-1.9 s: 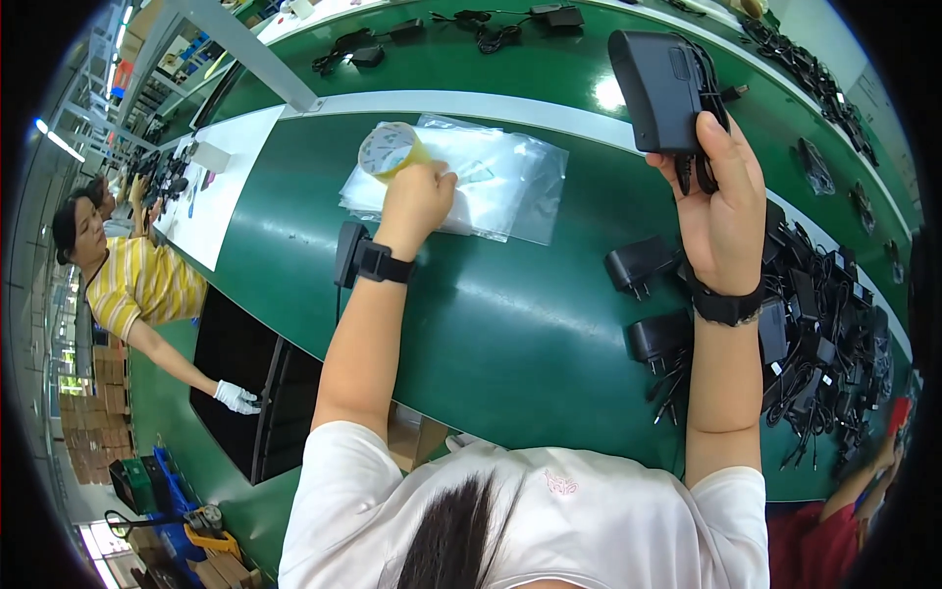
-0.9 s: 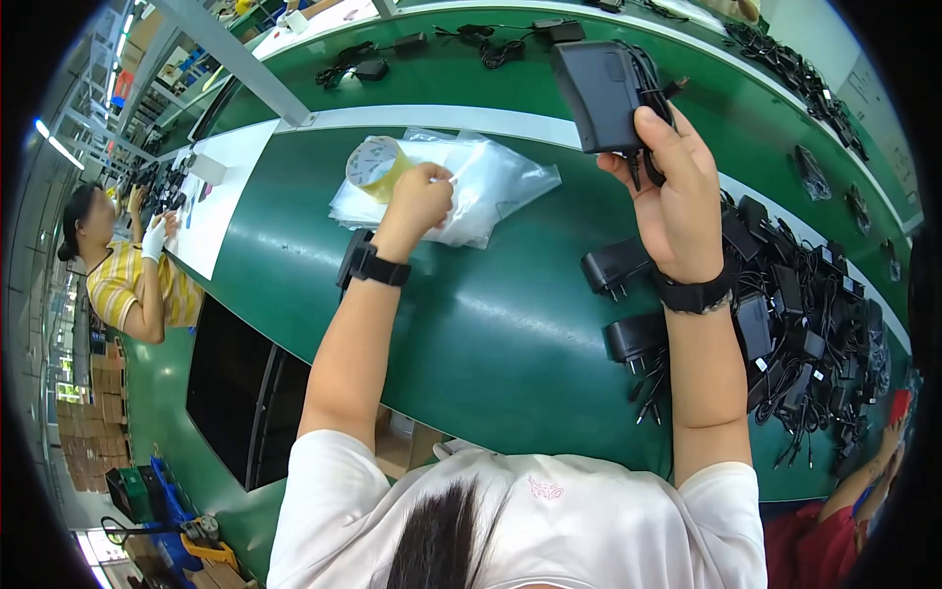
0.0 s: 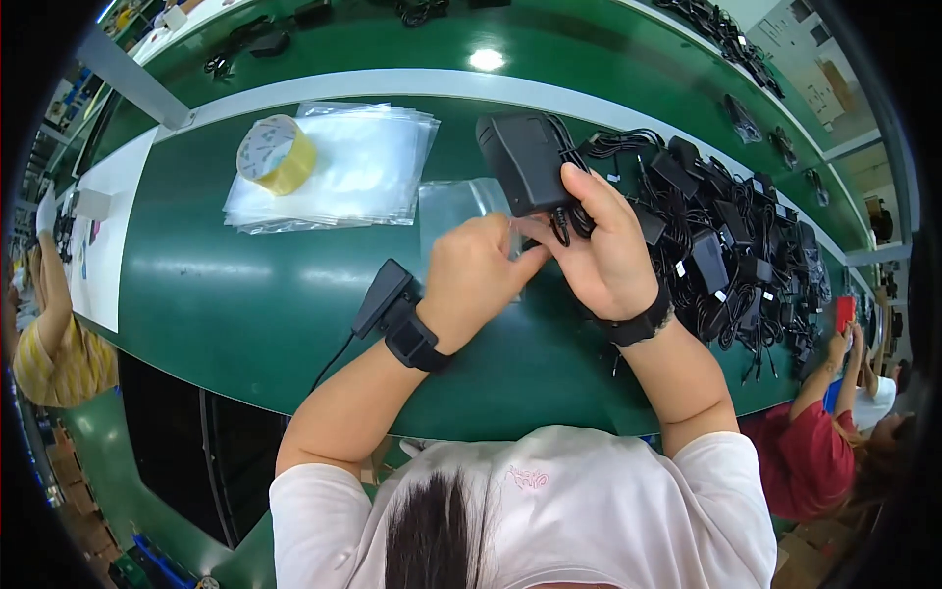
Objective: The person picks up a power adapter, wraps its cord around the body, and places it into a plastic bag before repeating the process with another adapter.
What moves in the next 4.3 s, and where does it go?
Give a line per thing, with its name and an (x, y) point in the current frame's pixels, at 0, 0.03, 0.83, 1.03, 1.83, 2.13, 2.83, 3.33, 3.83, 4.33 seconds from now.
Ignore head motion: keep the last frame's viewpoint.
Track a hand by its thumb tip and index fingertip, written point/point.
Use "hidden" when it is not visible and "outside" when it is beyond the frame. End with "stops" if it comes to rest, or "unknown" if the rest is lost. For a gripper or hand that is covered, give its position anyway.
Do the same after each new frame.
black power adapter with cord: (530, 162) (531, 159) (509, 239) (528, 203) (472, 162) (390, 162) (365, 214) (388, 167) (392, 175) (396, 183)
clear plastic bag: (462, 215) (461, 214) (422, 194) (469, 154) (433, 124) (402, 151) (365, 214) (403, 168) (406, 175) (414, 183)
left hand: (539, 249)/(500, 255) (538, 248)/(499, 255) (476, 195)/(466, 205) (493, 214)/(477, 212) (496, 203)/(484, 200) (479, 210)/(464, 208) (355, 156)/(346, 124) (422, 174)/(419, 152) (430, 183)/(427, 162) (446, 200)/(437, 167)
right hand: (569, 168)/(537, 171) (573, 165)/(542, 163) (506, 262)/(507, 198) (533, 195)/(520, 170) (509, 166)/(485, 139) (441, 189)/(448, 121) (422, 207)/(419, 136) (441, 184)/(460, 129) (456, 173)/(449, 138) (468, 186)/(446, 135)

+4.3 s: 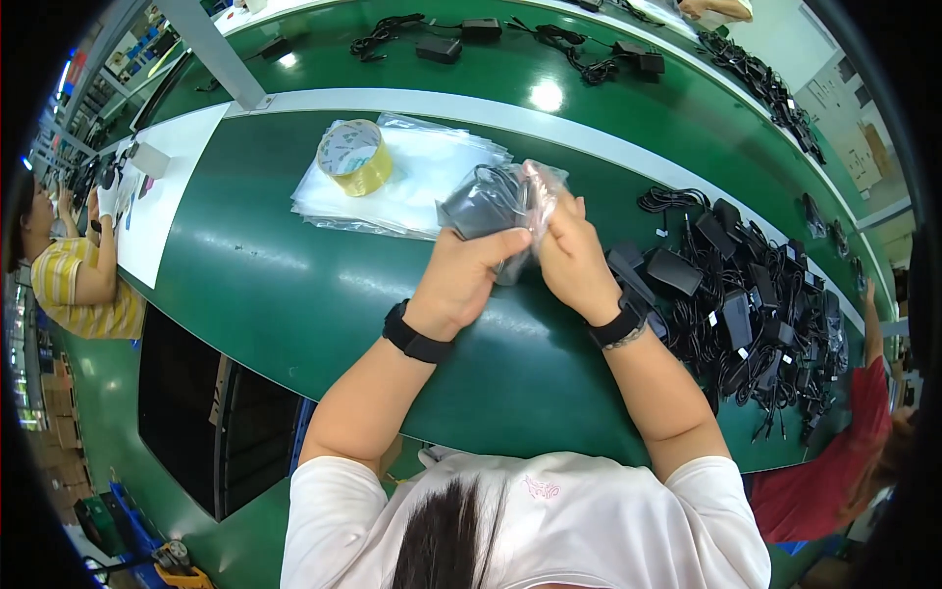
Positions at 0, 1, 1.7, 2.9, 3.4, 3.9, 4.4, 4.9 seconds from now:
black power adapter with cord: (486, 206) (444, 194) (544, 227) (556, 260) (731, 133) (746, 152) stops
clear plastic bag: (502, 209) (490, 172) (550, 207) (556, 260) (731, 133) (746, 152) stops
black power adapter with cord: (437, 47) (437, 47) (437, 47) (437, 47) (437, 47) (500, 36) (612, 250) (266, 116)
left hand: (521, 229)/(516, 198) (470, 207)/(466, 176) (532, 220)/(492, 168) (470, 195)/(493, 214) (456, 199)/(456, 196) (472, 205)/(468, 199) (621, 298)/(569, 164) (187, 94)/(274, 45)
right hand: (539, 220)/(526, 170) (583, 179)/(554, 147) (550, 196)/(563, 195) (555, 252)/(526, 199) (687, 129)/(697, 118) (512, 63)/(522, 45) (587, 259)/(575, 135) (536, 233)/(510, 174)

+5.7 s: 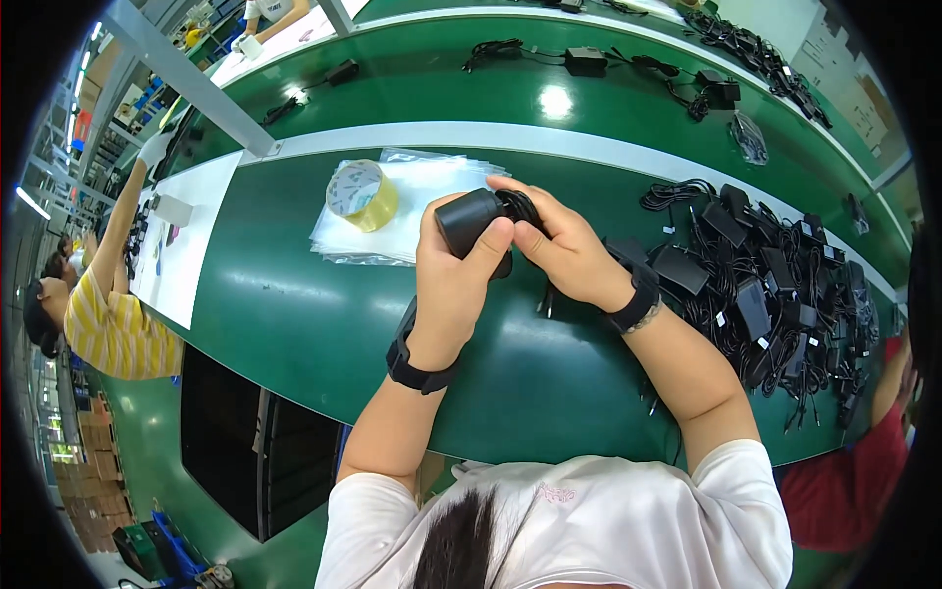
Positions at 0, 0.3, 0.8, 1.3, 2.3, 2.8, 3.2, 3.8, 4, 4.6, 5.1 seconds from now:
black power adapter with cord: (474, 225) (474, 240) (400, 239) (459, 265) (592, 156) (694, 163) (758, 182) (645, 175) (563, 195) (507, 225) (532, 245)
clear plastic bag: hidden hidden hidden hidden (434, 202) (448, 206) (438, 208) (448, 225) (477, 226) (503, 256) (467, 231)
roll of yellowish tape: (362, 194) (362, 194) (362, 194) (362, 194) (362, 194) (362, 194) (362, 194) (398, 206) (426, 209) (440, 219) (426, 199)
left hand: (504, 222)/(477, 198) (511, 244)/(469, 216) (460, 229)/(411, 204) (514, 277)/(463, 240) (462, 220)/(426, 191) (439, 208)/(423, 212) (416, 209)/(404, 218) (496, 228)/(454, 240) (539, 248)/(491, 257) (535, 246)/(520, 246) (467, 207)/(428, 184)
right hand: (518, 223)/(499, 177) (492, 281)/(496, 186) (510, 256)/(505, 251) (512, 237)/(486, 226) (633, 133)/(599, 137) (658, 128)/(616, 124) (647, 126)/(610, 117) (603, 146)/(560, 154) (570, 164)/(541, 173) (592, 172)/(565, 179) (617, 187)/(590, 181)

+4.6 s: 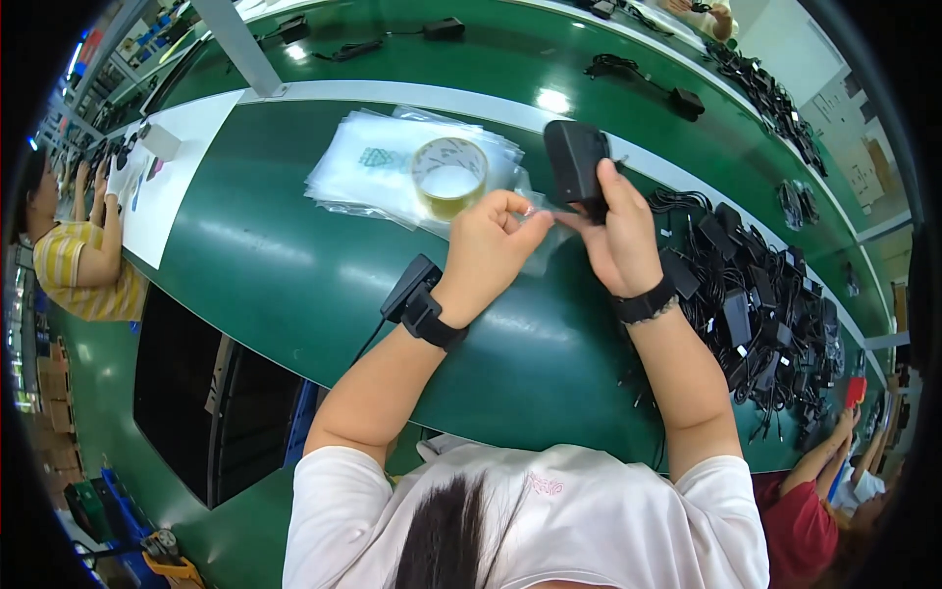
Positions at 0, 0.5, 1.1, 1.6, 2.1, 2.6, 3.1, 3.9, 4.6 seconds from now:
black power adapter with cord: (578, 168) (602, 175) (600, 189) (582, 183) (564, 177) (523, 140) (512, 134) (469, 172) (447, 166)
clear plastic bag: (508, 224) (471, 196) (549, 235) (537, 157) (520, 124) (471, 102) (497, 115) (492, 187) (433, 160)
roll of yellowish tape: (450, 177) (437, 157) (428, 153) stops
left hand: (543, 219)/(526, 217) (477, 172)/(440, 143) (554, 182)/(545, 184) (596, 185)/(582, 189) (593, 201)/(579, 201) (576, 182)/(566, 176) (564, 177)/(546, 147) (502, 183)/(486, 157) (429, 171)/(448, 165)
right hand: (611, 158)/(582, 160) (636, 174)/(608, 165) (622, 193)/(623, 160) (581, 252)/(591, 210) (586, 176)/(580, 189) (542, 159)/(540, 133) (541, 160)/(546, 111) (533, 186)/(509, 148) (481, 199)/(491, 181)

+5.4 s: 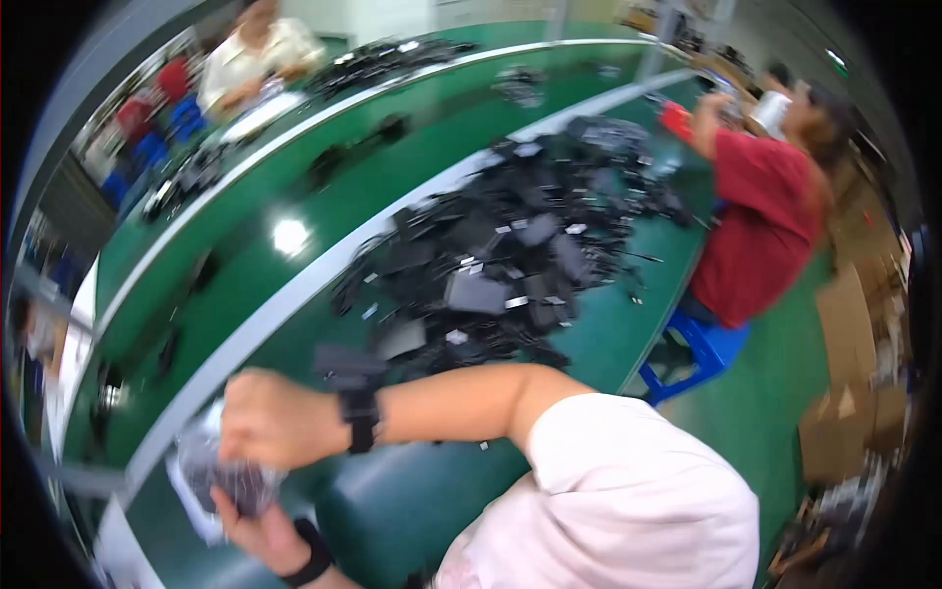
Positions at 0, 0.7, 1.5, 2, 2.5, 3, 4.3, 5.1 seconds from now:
black power adapter with cord: (235, 479) (217, 492) (272, 446) (273, 476) (281, 473) (255, 461) (253, 222) (304, 202)
clear plastic bag: (233, 464) (219, 465) (258, 436) (267, 463) (259, 446) (241, 442) (253, 222) (304, 202)
left hand: (213, 492)/(213, 463) (254, 461)/(230, 439) (257, 457)/(265, 460) (232, 471)/(240, 467) (232, 470)/(240, 463) (263, 468)/(255, 458) (244, 468)/(221, 459) (245, 469)/(237, 459)
right hand: (232, 457)/(247, 444) (250, 423)/(236, 424) (253, 398)/(252, 389) (310, 484)/(269, 464) (231, 388)/(234, 384) (262, 424)/(253, 438) (319, 169)/(313, 165) (212, 247)/(217, 242)

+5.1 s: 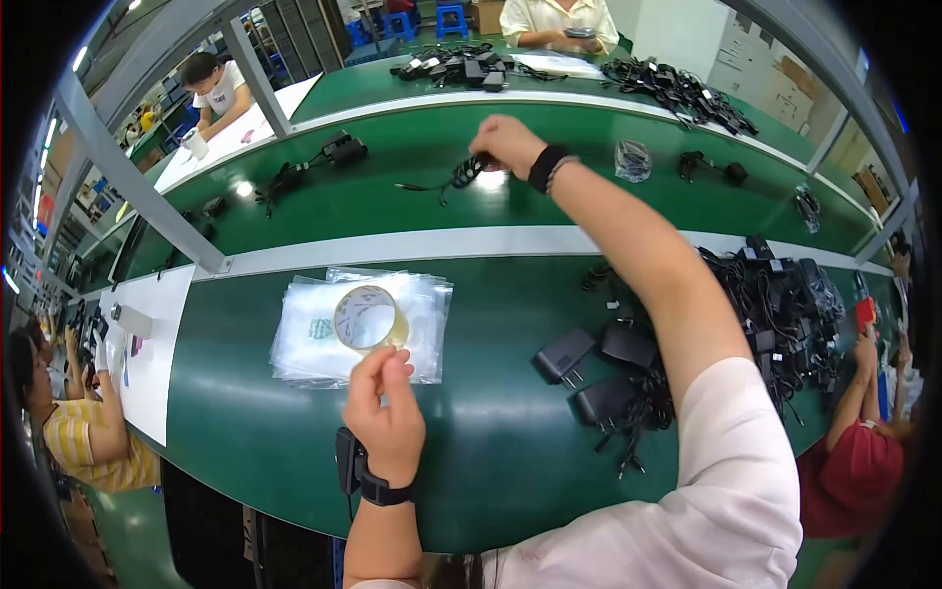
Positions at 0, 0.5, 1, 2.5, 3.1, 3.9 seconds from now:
black power adapter with cord: (489, 159) (347, 402) (411, 415) (403, 390) (396, 388) (405, 394)
left hand: (395, 363)/(391, 349) (327, 372)/(361, 325) (431, 370)/(432, 344) (437, 361)/(422, 345) (446, 366)/(421, 342) (457, 382)/(430, 355)
right hand: (471, 146)/(475, 144) (553, 421)/(504, 352) (472, 332)/(456, 299) (475, 367)/(460, 310) (473, 397)/(426, 359) (474, 353)/(454, 315)

